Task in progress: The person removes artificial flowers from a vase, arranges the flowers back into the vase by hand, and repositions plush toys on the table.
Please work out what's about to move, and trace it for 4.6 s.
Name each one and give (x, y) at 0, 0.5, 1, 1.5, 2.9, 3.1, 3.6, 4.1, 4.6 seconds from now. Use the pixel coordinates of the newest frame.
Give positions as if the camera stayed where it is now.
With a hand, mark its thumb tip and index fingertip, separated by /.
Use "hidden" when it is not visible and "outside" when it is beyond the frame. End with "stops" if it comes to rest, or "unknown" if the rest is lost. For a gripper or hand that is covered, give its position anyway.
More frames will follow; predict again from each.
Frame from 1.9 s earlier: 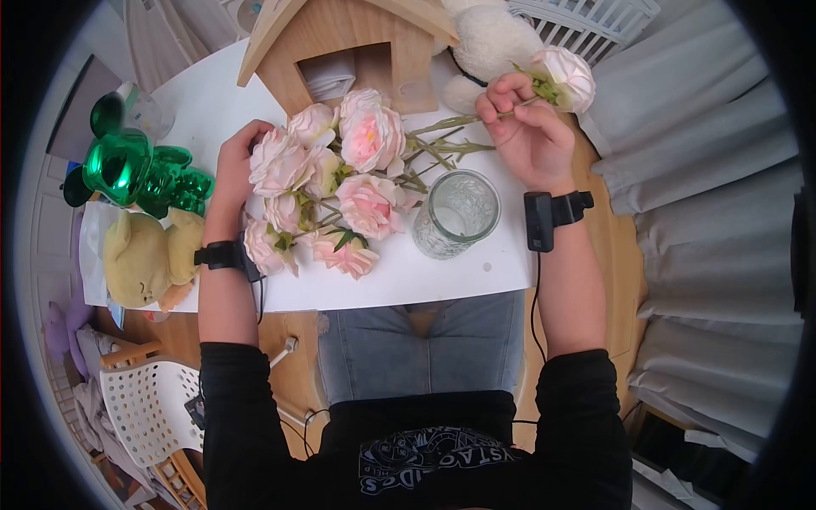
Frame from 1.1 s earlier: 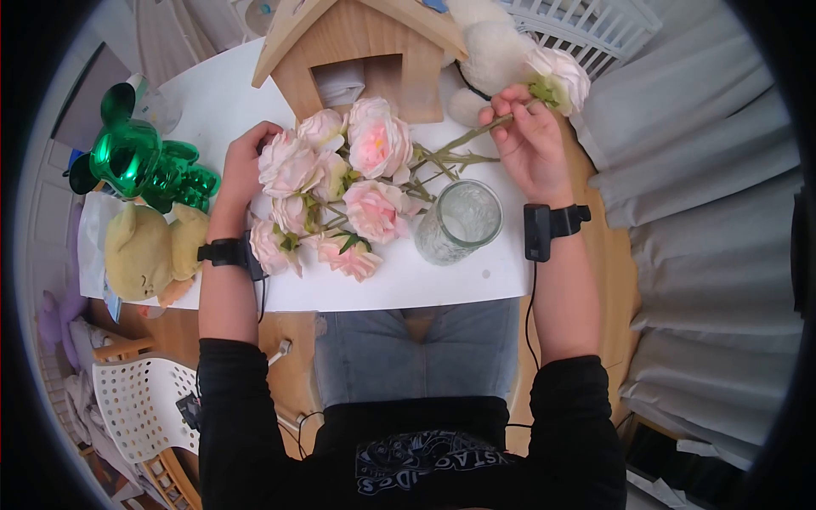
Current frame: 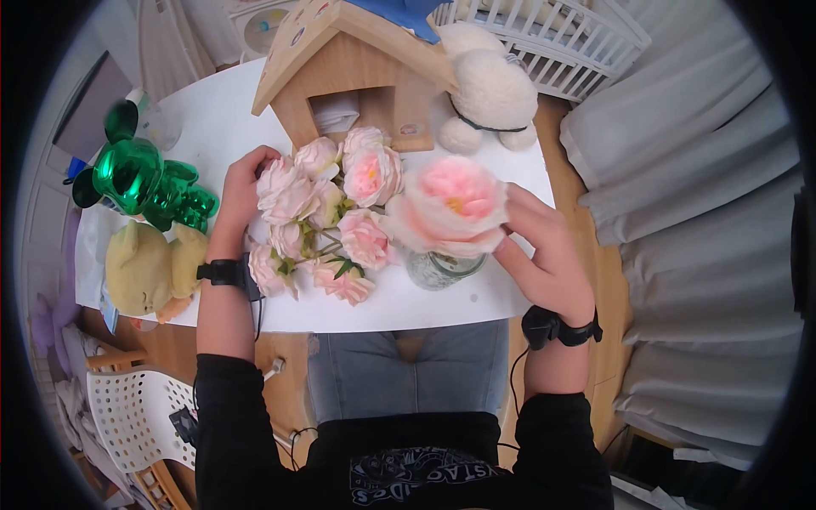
large pink artificial rose: (450, 207) (448, 214) (438, 192) stops
pale pink artificial rose: (372, 170) (372, 170) (372, 170) (372, 170) (380, 130) (376, 145) (384, 134) (439, 96) (549, 108)
right hand: (488, 248)/(475, 213) (447, 264)/(459, 199) (483, 186)/(474, 139) (455, 198)/(438, 168) (456, 192)/(438, 156) (465, 189)/(442, 162) (465, 183)/(451, 163) (492, 159)/(491, 127) (526, 143)/(523, 114)

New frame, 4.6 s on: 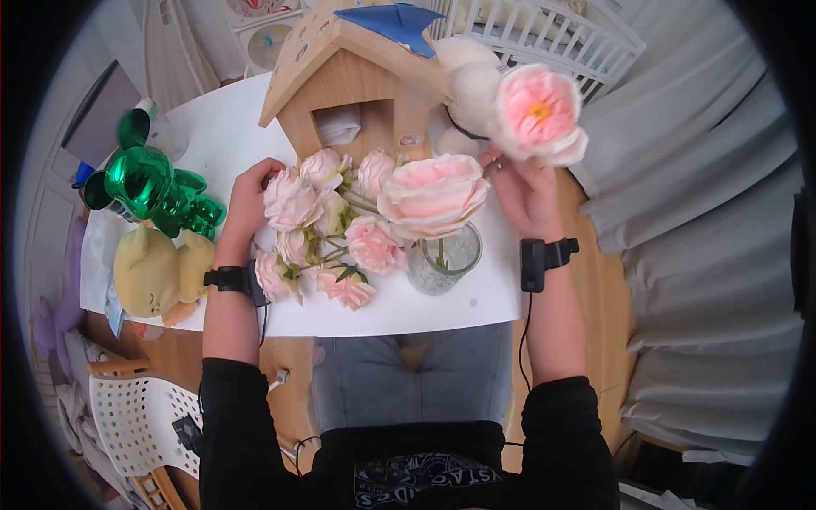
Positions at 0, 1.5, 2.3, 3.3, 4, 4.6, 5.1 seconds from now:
pale pink artificial rose: (539, 115) (498, 95) (547, 108) (539, 108) (526, 102) (508, 105) (521, 114)
left hand: (291, 180)/(283, 176) (290, 183)/(283, 178) (291, 182)/(283, 179) (291, 183)/(284, 179) (290, 182)/(283, 178) (266, 164)/(276, 153) (397, 214)/(431, 169)
right hand: (518, 150)/(515, 122) (537, 154)/(515, 127) (523, 160)/(511, 136) (512, 154)/(503, 137) (504, 150)/(492, 130) (498, 152)/(479, 143) (491, 155)/(475, 150)

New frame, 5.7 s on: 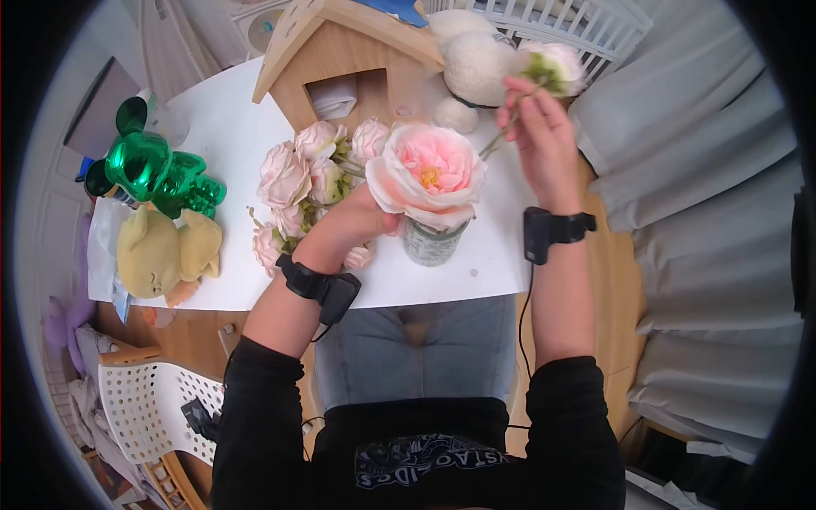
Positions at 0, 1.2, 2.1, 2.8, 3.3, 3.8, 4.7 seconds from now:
large pink artificial rose: (427, 176) (431, 163) (413, 179) stops
pale pink artificial rose: (551, 70) (509, 190) (494, 197) (492, 204) (493, 205) (490, 207) (485, 187)
pink artificial rose with yellow center: (370, 140) (370, 140) (411, 107) (436, 91) (472, 89) (470, 93) (664, 198)
left hand: (392, 220)/(426, 168) (402, 193)/(439, 174) (398, 226)/(424, 168) (379, 190)/(424, 154) (384, 192)/(423, 156) (382, 206)/(422, 161) (379, 210)/(421, 161)
right hand: (524, 99)/(505, 83) (519, 190)/(519, 171) (449, 148)/(441, 138) (461, 129)/(460, 133) (470, 129)/(451, 115) (466, 132)/(446, 118) (527, 216)/(574, 162)

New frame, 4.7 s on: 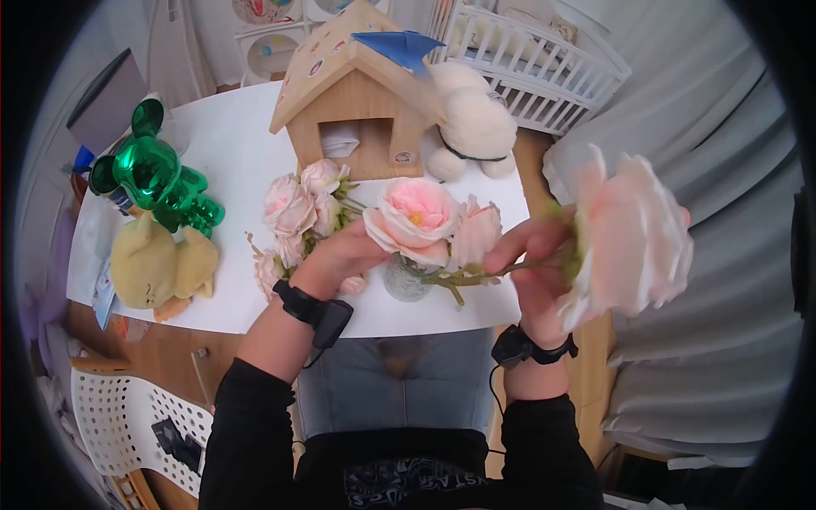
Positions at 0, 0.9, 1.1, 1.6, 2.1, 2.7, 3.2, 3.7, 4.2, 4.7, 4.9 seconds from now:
large pink artificial rose: (413, 221) (408, 218) (417, 216) (415, 217) (421, 225) (421, 232) (410, 237) (388, 242) (406, 233) (398, 214) (394, 213)
pale pink artificial rose: (476, 232) (477, 211) (477, 207) (481, 212) (487, 218) (492, 228) (480, 225) (449, 207) (450, 188) (432, 172) (428, 172)
pink artificial rose with yellow center: (622, 240) (460, 248) (434, 289) (465, 276) (469, 285) (470, 296) (465, 297) (464, 277) (484, 249) (476, 236) (472, 230)
deeper pink artificial rose: hidden hidden hidden hidden hidden (386, 181) (435, 147) (489, 155) (588, 328) (462, 257) (420, 269)
left hand: (385, 247)/(419, 206) (402, 244)/(431, 204) (398, 246)/(429, 211) (394, 246)/(425, 216) (407, 260)/(427, 216) (401, 270)/(425, 227) (395, 270)/(417, 222) (398, 278)/(417, 223) (406, 282)/(421, 227) (398, 262)/(427, 219) (392, 262)/(426, 214)
right hand: (517, 256)/(556, 216) (442, 274)/(470, 251) (432, 308)/(465, 294) (551, 193)/(549, 184) (428, 216)/(428, 199) (417, 198)/(414, 181) (428, 191)/(422, 180) (458, 173)/(457, 154) (541, 365)/(530, 328) (445, 263)/(496, 222) (423, 272)/(466, 220)

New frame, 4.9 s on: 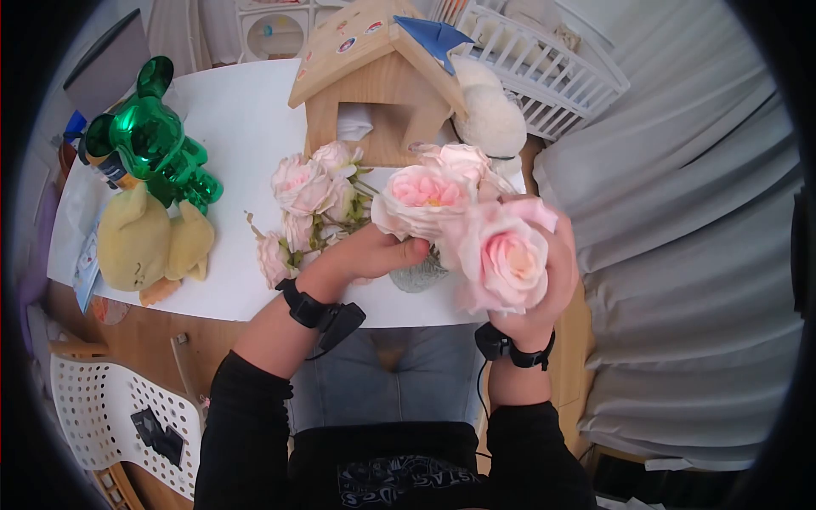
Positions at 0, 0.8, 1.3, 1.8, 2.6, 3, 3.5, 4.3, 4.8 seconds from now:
large pink artificial rose: (421, 201) (420, 213) (418, 227) (420, 229) (417, 238) (419, 234) (425, 226) (427, 233) (424, 235)
pale pink artificial rose: (459, 163) (438, 165) (433, 171) (435, 173) (438, 178) (438, 176) (440, 171) (417, 169) (411, 171)
pink artificial rose with yellow center: (495, 224) (487, 196) (488, 202) (492, 208) (494, 211) (496, 211) (500, 214) (485, 177) (483, 178)
deeper pink artificial rose: (500, 255) (473, 263) (479, 270) (478, 275) (478, 283) (478, 279) hidden hidden hidden
blush artificial rose: (339, 198) (339, 198) (339, 198) (339, 198) (409, 123) (669, 235) (582, 380) (583, 269) (511, 327)
left hand: (422, 250)/(448, 205) (426, 266)/(444, 211) (421, 275)/(438, 217) (412, 286)/(432, 230) (409, 275)/(432, 246) (421, 285)/(442, 249) (428, 277)/(447, 244) (421, 279)/(443, 243) (417, 279)/(440, 246)
right hand: (459, 262)/(514, 213) (478, 277)/(481, 246) (505, 284)/(492, 265) (454, 183)/(440, 179) (443, 190)/(442, 173) (609, 238)/(620, 220) (461, 288)/(486, 281) (490, 247)/(510, 219) (456, 276)/(466, 266)

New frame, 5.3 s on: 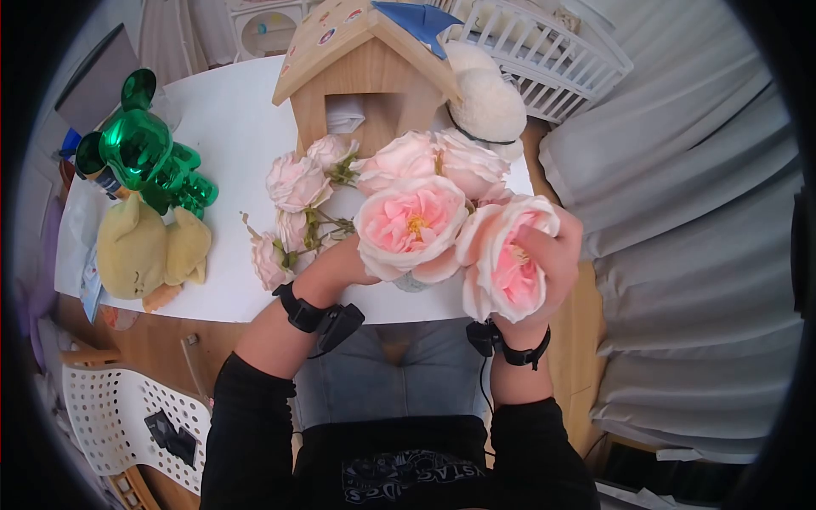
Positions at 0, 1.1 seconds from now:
blush artificial rose: (509, 256) (470, 286)
left hand: (416, 284)/(439, 241) (409, 312)/(443, 271)
right hand: (462, 265)/(504, 225) (558, 273)/(551, 252)

